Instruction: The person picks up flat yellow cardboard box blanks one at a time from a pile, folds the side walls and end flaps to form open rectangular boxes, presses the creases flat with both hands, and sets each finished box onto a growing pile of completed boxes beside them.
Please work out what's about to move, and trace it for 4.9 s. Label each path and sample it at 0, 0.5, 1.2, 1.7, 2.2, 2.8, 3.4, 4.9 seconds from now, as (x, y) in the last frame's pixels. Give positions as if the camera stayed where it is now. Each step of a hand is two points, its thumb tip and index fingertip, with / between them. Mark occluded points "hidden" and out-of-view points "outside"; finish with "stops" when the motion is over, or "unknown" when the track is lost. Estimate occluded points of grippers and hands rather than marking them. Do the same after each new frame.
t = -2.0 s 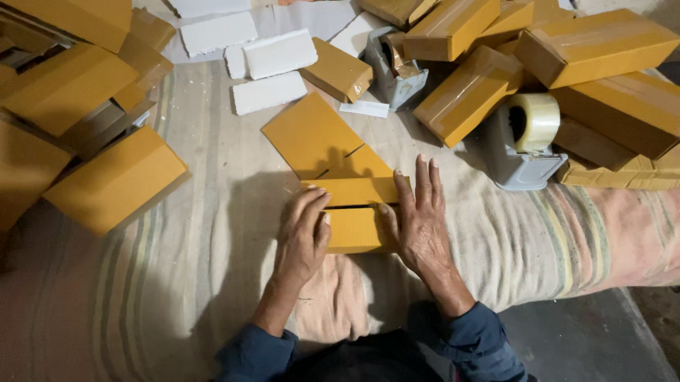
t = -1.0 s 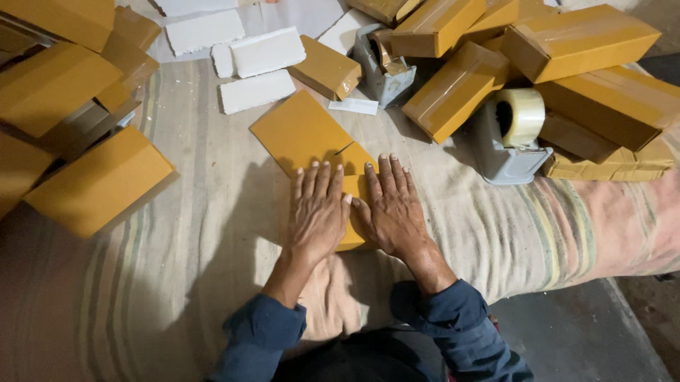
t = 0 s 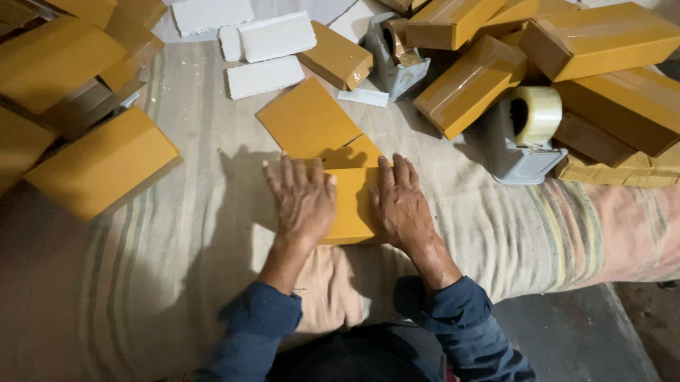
left hand: (333, 178)/(315, 158) (339, 177)/(326, 171) (336, 174)/(326, 176) (339, 173)/(327, 178) (338, 178)/(332, 178) (344, 172)/(336, 173) stops
right hand: (373, 191)/(386, 158) (375, 192)/(384, 162) (355, 170)/(365, 173) (358, 165)/(369, 174) (360, 168)/(370, 175) (364, 165)/(374, 175) (352, 177)/(357, 176) (350, 186)/(355, 180)

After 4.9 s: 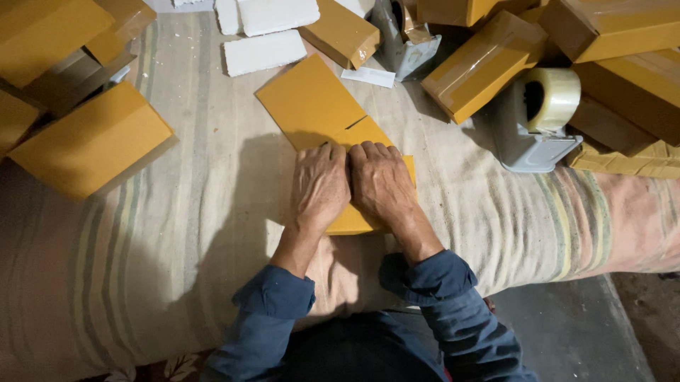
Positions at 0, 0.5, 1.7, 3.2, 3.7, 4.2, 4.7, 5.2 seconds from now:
left hand: (343, 162)/(339, 158) (344, 163)/(340, 159) (337, 154)/(328, 159) (332, 229)/(332, 163) (345, 212)/(352, 165) (339, 234)/(335, 167) (324, 222)/(317, 165) (307, 155)/(331, 166)
right hand: (351, 168)/(357, 163) (354, 167)/(361, 163) (350, 169)/(367, 144) (390, 207)/(373, 160) (358, 212)/(363, 162) (362, 210)/(355, 168) (389, 226)/(388, 175) (436, 247)/(427, 140)

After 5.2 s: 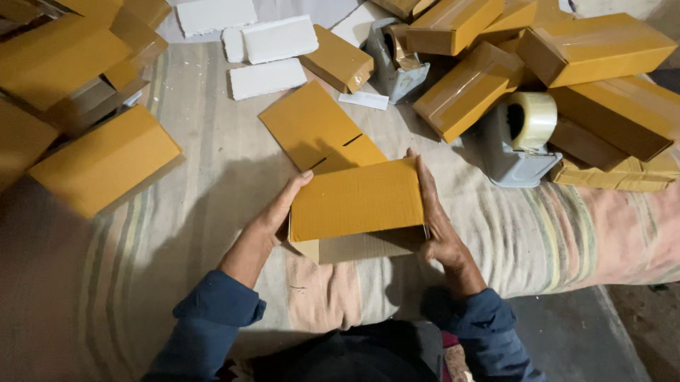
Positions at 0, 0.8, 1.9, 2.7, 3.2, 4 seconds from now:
yellow cardboard box: (357, 208) (353, 192) (357, 192) (353, 189) (353, 192) (350, 197)
left hand: (305, 174)/(329, 185) (307, 169)/(308, 155) (340, 209)/(331, 193) (333, 215)/(337, 215) (338, 206)/(333, 207) (342, 215)/(329, 182)
right hand: (430, 260)/(418, 158) (432, 170)/(422, 158) (412, 174)/(415, 161) (393, 206)/(397, 191) (389, 197)/(394, 179) (349, 198)/(372, 164)

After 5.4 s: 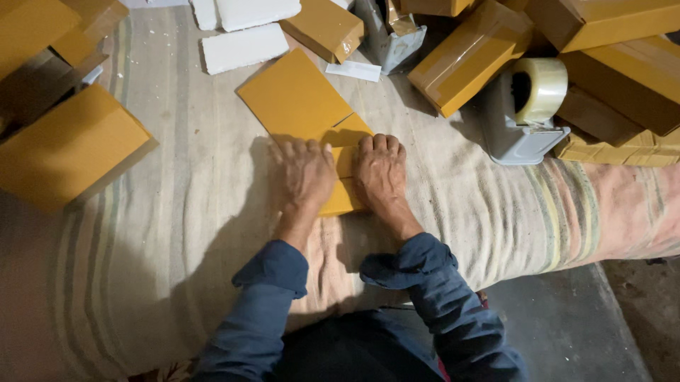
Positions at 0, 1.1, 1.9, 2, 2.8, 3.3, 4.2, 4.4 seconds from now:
left hand: (331, 145)/(314, 144) (317, 145)/(310, 150) (312, 142)/(307, 149) (312, 141)/(306, 147) (320, 149)/(313, 139) (337, 217)/(329, 166) (315, 210)/(309, 165) (341, 208)/(333, 161)
right hand: (356, 154)/(364, 147) (362, 141)/(369, 145) (365, 143)/(373, 148) (352, 152)/(359, 153) (327, 213)/(345, 144) (352, 215)/(347, 146) (354, 212)/(354, 144) (353, 212)/(353, 143)

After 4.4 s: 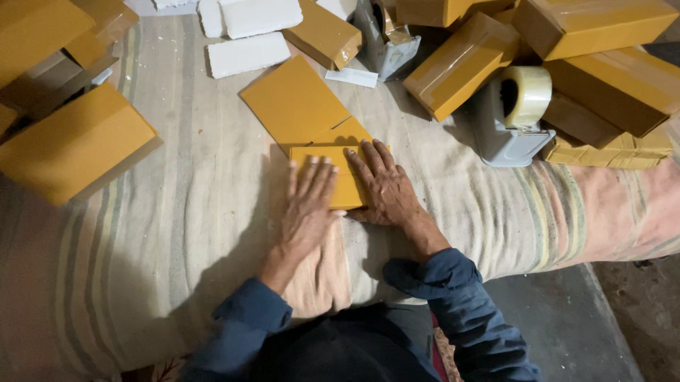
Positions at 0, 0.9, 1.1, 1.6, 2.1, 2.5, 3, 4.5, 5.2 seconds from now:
yellow cardboard box: (340, 177) (340, 177) (340, 178) (341, 178) (341, 178) (339, 180) (341, 178) (337, 194) (335, 195)
left hand: (339, 213)/(331, 167) (345, 215)/(341, 168) (347, 213)/(336, 172) (351, 222)/(328, 168) (348, 219)/(319, 162) (346, 225)/(317, 167) (342, 215)/(313, 163) (327, 176)/(321, 169) (322, 169)/(314, 173)
right hand: (350, 217)/(350, 149) (351, 217)/(350, 150) (339, 216)/(351, 152) (346, 221)/(366, 150) (324, 176)/(328, 143) (348, 223)/(370, 148) (320, 187)/(339, 145) (330, 171)/(337, 167) (325, 175)/(334, 170)

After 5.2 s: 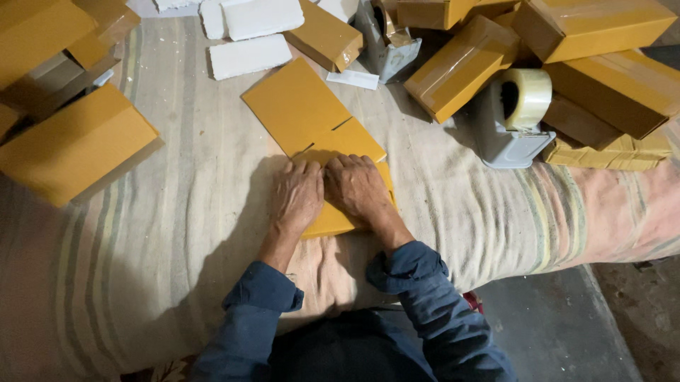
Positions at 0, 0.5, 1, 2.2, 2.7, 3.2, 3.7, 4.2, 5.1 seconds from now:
left hand: (321, 171)/(313, 175) (320, 169)/(306, 173) (318, 170)/(308, 175) (306, 169)/(296, 170) (302, 169)/(293, 171) (316, 177)/(315, 167) (346, 239)/(334, 187) (319, 240)/(306, 188) (314, 220)/(303, 177)
right hand: (325, 177)/(334, 172) (335, 164)/(346, 167) (341, 162)/(352, 166) (331, 162)/(339, 161) (325, 172)/(335, 174) (313, 223)/(328, 164) (347, 241)/(347, 168) (355, 239)/(347, 169) (359, 213)/(364, 165)

